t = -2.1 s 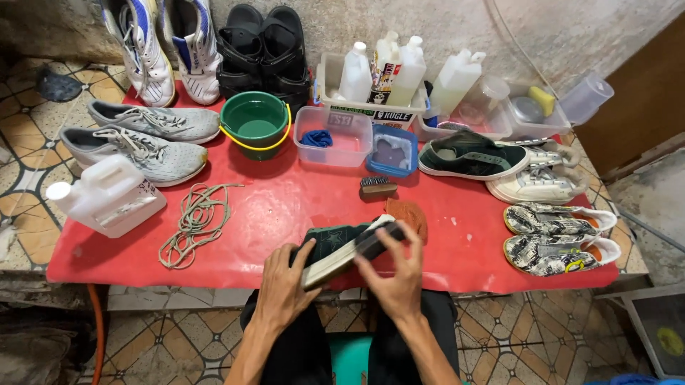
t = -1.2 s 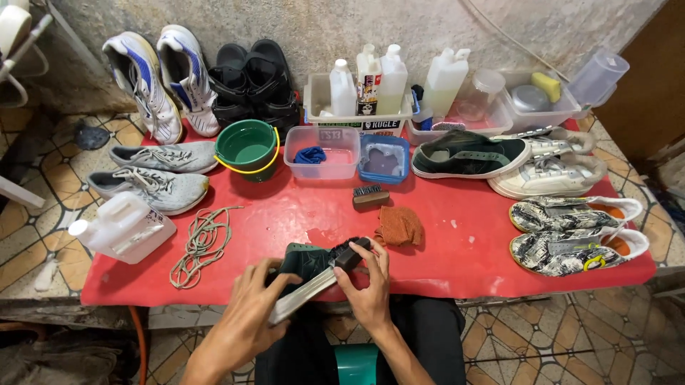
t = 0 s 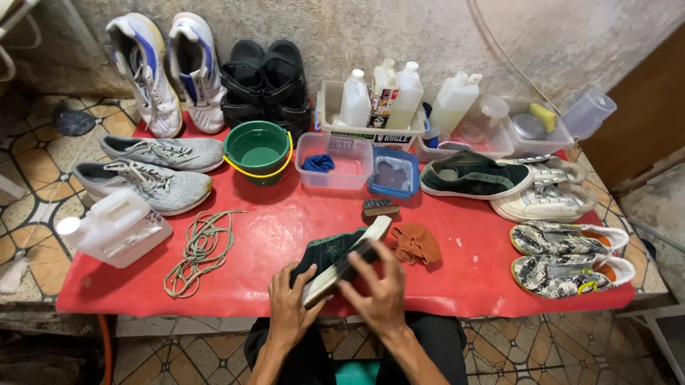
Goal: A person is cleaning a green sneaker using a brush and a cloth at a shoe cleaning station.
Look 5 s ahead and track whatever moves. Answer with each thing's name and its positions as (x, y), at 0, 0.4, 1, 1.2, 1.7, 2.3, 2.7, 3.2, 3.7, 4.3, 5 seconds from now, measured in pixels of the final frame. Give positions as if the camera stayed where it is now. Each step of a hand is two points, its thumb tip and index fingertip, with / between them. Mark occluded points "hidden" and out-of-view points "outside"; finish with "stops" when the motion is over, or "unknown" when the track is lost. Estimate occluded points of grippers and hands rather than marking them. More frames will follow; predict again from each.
black scrubbing brush: (358, 260) (342, 271) (353, 264) (345, 272) (344, 277) (421, 182) (403, 171) (406, 172) (377, 242) (363, 258) (367, 256)
right hand: (341, 280)/(353, 251) (329, 295)/(334, 263) (339, 283)/(345, 256) (333, 298)/(335, 265) (333, 302)/(336, 268) (407, 191)/(422, 172) (386, 180)/(400, 161) (392, 178)/(402, 160) (359, 264)/(372, 233) (344, 277)/(358, 246) (350, 278)/(360, 247)

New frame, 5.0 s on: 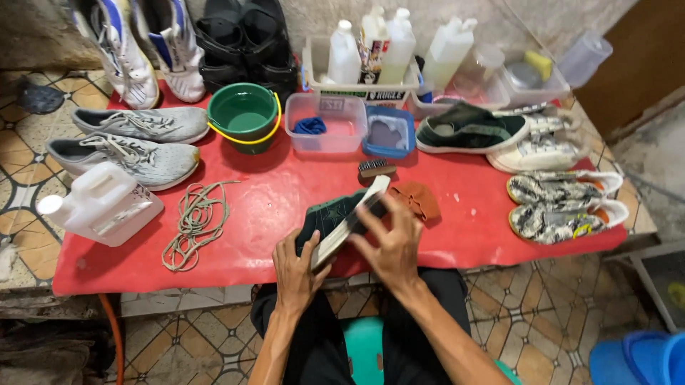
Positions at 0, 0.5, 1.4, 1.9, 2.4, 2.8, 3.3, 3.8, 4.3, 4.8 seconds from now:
black scrubbing brush: (367, 214) (364, 218) (362, 222) (370, 217) (373, 215) (353, 233) (364, 222) (366, 216) (372, 213) (373, 215)
right hand: (351, 237)/(360, 205) (347, 240)/(354, 210) (344, 244)/(351, 217) (350, 238)/(360, 209) (355, 236)/(362, 209) (342, 258)/(341, 230) (344, 243)/(352, 220) (346, 236)/(358, 211) (352, 233)/(363, 210) (351, 238)/(361, 213)

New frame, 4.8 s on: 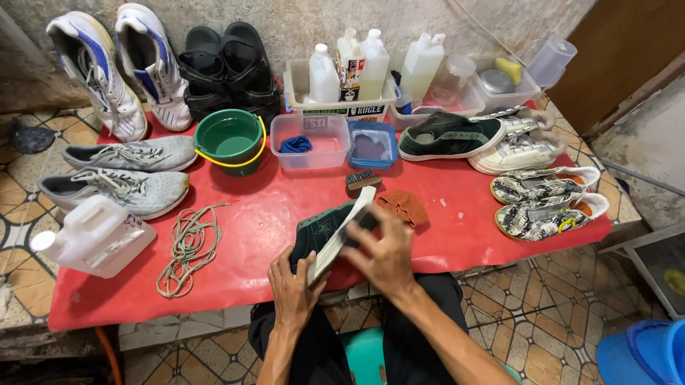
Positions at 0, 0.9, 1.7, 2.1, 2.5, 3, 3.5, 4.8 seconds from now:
black scrubbing brush: (361, 226) (367, 210) (361, 225) (347, 240) (358, 227) (349, 236) (348, 241) (374, 206)
right hand: (342, 249)/(348, 224) (350, 231)/(357, 206) (340, 247)/(351, 223) (333, 260)/(336, 239) (342, 250)/(347, 226) (338, 259)/(340, 235) (341, 268)/(339, 242) (356, 225)/(368, 201)

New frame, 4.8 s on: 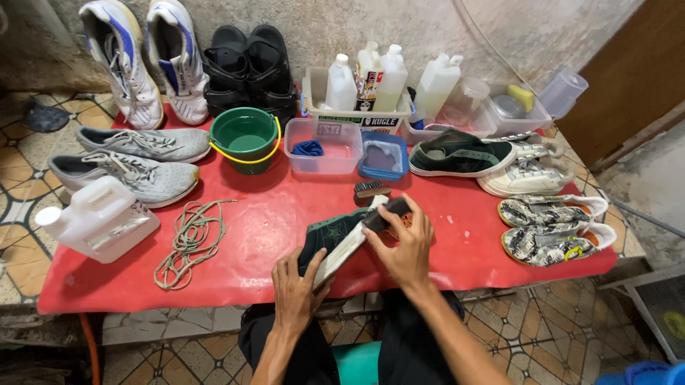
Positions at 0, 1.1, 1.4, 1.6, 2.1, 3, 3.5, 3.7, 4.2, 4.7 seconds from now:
black scrubbing brush: (385, 214) (357, 249) (348, 258) (363, 243) (361, 243) (340, 264) (342, 262) (357, 249) (359, 246) (363, 243)
right hand: (365, 232)/(380, 209) (338, 269)/(346, 244) (327, 283)/(336, 255) (342, 264)/(354, 240) (343, 263)/(352, 239) (324, 293)/(329, 265) (324, 289)/(332, 261) (334, 275)/(344, 248) (337, 269)/(348, 244) (343, 266)/(353, 242)

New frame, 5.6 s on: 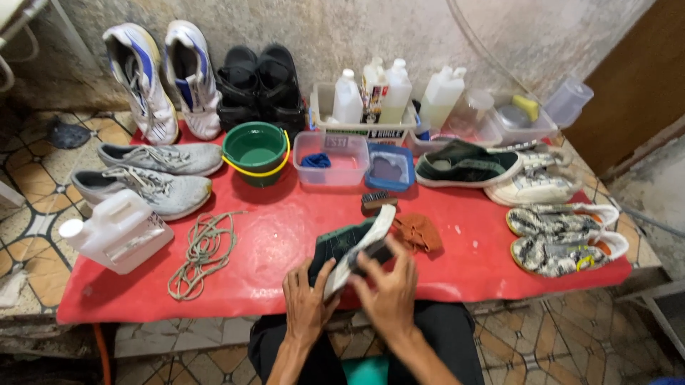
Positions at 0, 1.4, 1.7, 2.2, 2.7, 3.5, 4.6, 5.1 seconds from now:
black scrubbing brush: (370, 257) (386, 234) (400, 217) (383, 228) (359, 258) (348, 270) (350, 269) (348, 275)
right hand: (351, 276)/(361, 255) (368, 255)/(375, 234) (383, 234)/(390, 212) (372, 251)/(374, 226) (348, 288)/(346, 256) (334, 297)/(337, 266) (335, 295)/(338, 262) (330, 303)/(334, 271)

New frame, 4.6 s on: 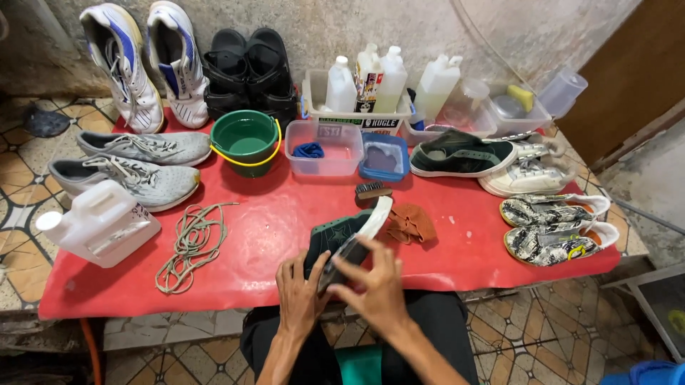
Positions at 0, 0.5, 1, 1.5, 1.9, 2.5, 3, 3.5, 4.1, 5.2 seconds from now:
black scrubbing brush: (345, 262) (342, 268) (362, 250) (377, 234) (355, 249) (363, 247) (368, 241) (389, 213) (376, 234) (337, 273)
right hand: (329, 288)/(332, 254) (324, 296)/(328, 263) (346, 275)/(347, 249) (361, 254)/(367, 227) (347, 269)/(349, 240) (355, 273)/(351, 244) (351, 260)/(355, 238) (373, 229)/(379, 204) (357, 247)/(363, 228) (322, 292)/(334, 265)

